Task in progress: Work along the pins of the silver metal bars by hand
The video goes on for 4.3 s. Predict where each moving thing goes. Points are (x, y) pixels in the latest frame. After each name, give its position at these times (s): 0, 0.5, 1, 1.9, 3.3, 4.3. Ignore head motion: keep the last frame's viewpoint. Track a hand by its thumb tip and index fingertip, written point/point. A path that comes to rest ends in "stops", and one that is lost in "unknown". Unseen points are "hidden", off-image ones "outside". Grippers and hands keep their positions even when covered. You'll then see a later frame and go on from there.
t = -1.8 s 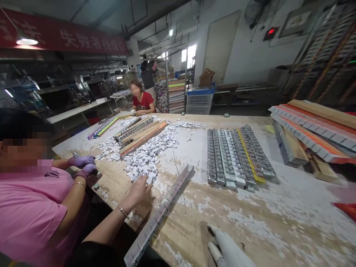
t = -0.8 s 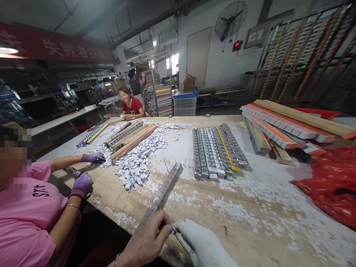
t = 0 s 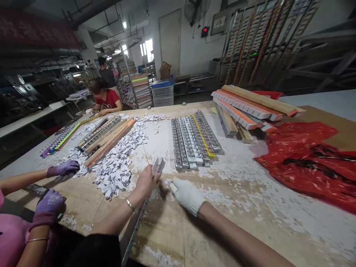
long slotted silver metal bar: (144, 200) (139, 227) (139, 232) (137, 239) (138, 243) (138, 243)
small white-handled hand tool: (172, 188) (165, 192) hidden hidden (173, 207) (163, 226)
small flat white piece: (166, 182) (159, 186) (157, 187) (152, 189) (161, 188) (161, 188)
left hand: (159, 177)/(155, 173) (151, 198)/(148, 197) (151, 204)/(149, 199) (150, 206)/(148, 201) (121, 182)/(123, 185) (154, 219)/(151, 225)
right hand: (171, 184)/(173, 188) (165, 189)/(166, 191) unknown

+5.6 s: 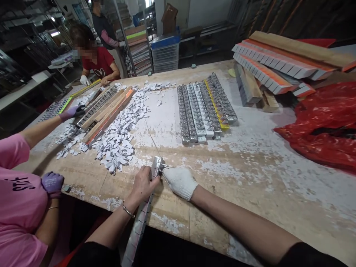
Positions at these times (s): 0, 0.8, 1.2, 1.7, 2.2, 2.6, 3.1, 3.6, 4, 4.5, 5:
long slotted silver metal bar: (144, 205) (145, 197) (145, 197) (145, 197) (145, 197) (145, 197) (145, 197) (144, 202) (146, 209) stops
small white-handled hand tool: (166, 177) (174, 175) (172, 179) (167, 197) (174, 207) (181, 218) (171, 189) (162, 175) (166, 181) (168, 191) (172, 215)
small flat white piece: (162, 170) (166, 162) stops
small flat white piece: hidden hidden hidden (157, 190) (164, 201) (165, 213) (161, 182) (161, 167) (165, 168) stops
small flat white piece: hidden hidden hidden hidden hidden hidden hidden hidden hidden (129, 161) (158, 216)
left hand: (156, 177)/(152, 177) (133, 149)/(133, 149) (127, 152)/(129, 153) (157, 196)/(151, 198) (165, 204)/(159, 208) (168, 216)/(161, 214) (159, 185)/(158, 185) (155, 177)/(150, 176) (136, 165)/(137, 165) (129, 170)/(133, 164) (156, 217)/(151, 216)
right hand: (169, 176)/(169, 177) (173, 173)/(172, 168) (170, 175)/(167, 167) (165, 194)/(159, 191) (172, 205)/(173, 206) (173, 214)/(178, 221) (168, 187)/(171, 189) (165, 173)/(166, 174) (164, 177)/(163, 172) (164, 187)/(160, 175) (167, 212)/(163, 209)

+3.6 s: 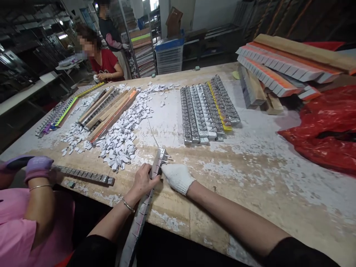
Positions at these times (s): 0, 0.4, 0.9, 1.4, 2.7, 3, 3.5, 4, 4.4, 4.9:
long slotted silver metal bar: (146, 199) (147, 205) (147, 205) (147, 205) (145, 205) (144, 210) (145, 202) stops
small white-handled hand tool: (164, 174) (168, 179) (170, 189) (173, 211) (163, 184) (168, 187) (177, 192) (170, 200) (169, 207) (168, 213)
small flat white piece: hidden hidden (132, 159) (159, 212) (161, 175) (161, 175) (166, 173) stops
small flat white piece: hidden hidden hidden hidden hidden hidden hidden (161, 196) (160, 203) (160, 208)
left hand: (156, 175)/(152, 174) (139, 163)/(139, 163) (132, 167)/(135, 161) (157, 212)/(152, 211) (154, 182)/(149, 180) (154, 183)/(149, 180) (124, 166)/(128, 166) (162, 196)/(157, 195) (160, 202)/(155, 205) (157, 206)/(158, 212)
right hand: (167, 172)/(167, 172) (166, 175)/(165, 171) (165, 185)/(162, 173) (168, 208)/(163, 205) (163, 182)/(166, 182) (162, 182)/(164, 181) (175, 190)/(174, 184) (168, 197)/(163, 192) (164, 204)/(166, 205) (163, 209)/(168, 214)

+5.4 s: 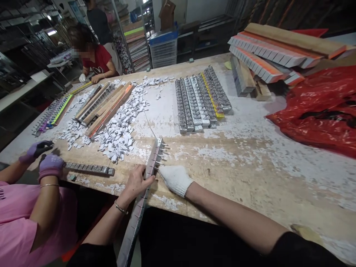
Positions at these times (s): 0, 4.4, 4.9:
long slotted silver metal bar: (144, 191) (145, 184) (144, 186)
small flat white piece: (159, 168) (164, 159) (164, 159)

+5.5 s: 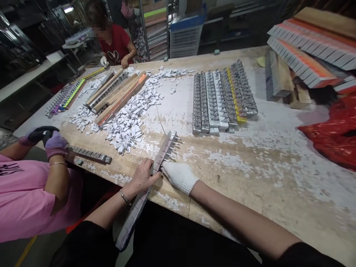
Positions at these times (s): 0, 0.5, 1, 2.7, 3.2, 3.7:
long slotted silver metal bar: (149, 184) (153, 177) stops
small white-handled hand tool: (165, 173) (181, 185) (170, 190) hidden hidden (178, 196)
small flat white piece: hidden hidden (164, 180) hidden hidden (169, 190)
left hand: (158, 172)/(155, 168) (137, 140)/(141, 141) (161, 179)/(161, 183) unknown
right hand: (167, 172)/(167, 171) (181, 181)/(180, 177) (166, 184)/(163, 185) (166, 174)/(171, 170) unknown

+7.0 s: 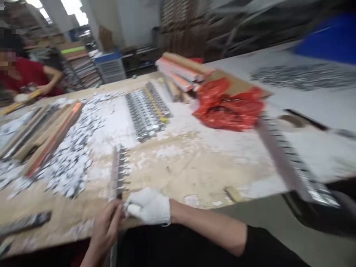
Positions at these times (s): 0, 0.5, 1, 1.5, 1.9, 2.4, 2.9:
long slotted silver metal bar: (115, 199) (109, 219) (110, 216) (109, 220) (111, 218) (108, 220) (109, 224)
small flat white piece: (125, 207) (119, 201) (120, 203) (119, 202) (118, 202) (117, 203) (120, 206)
left hand: (121, 206)/(124, 204) (113, 209)/(112, 202) (113, 209)/(111, 202) (113, 209)/(108, 197) (113, 208)/(111, 206) (113, 212)/(109, 203) (112, 216)/(109, 205)

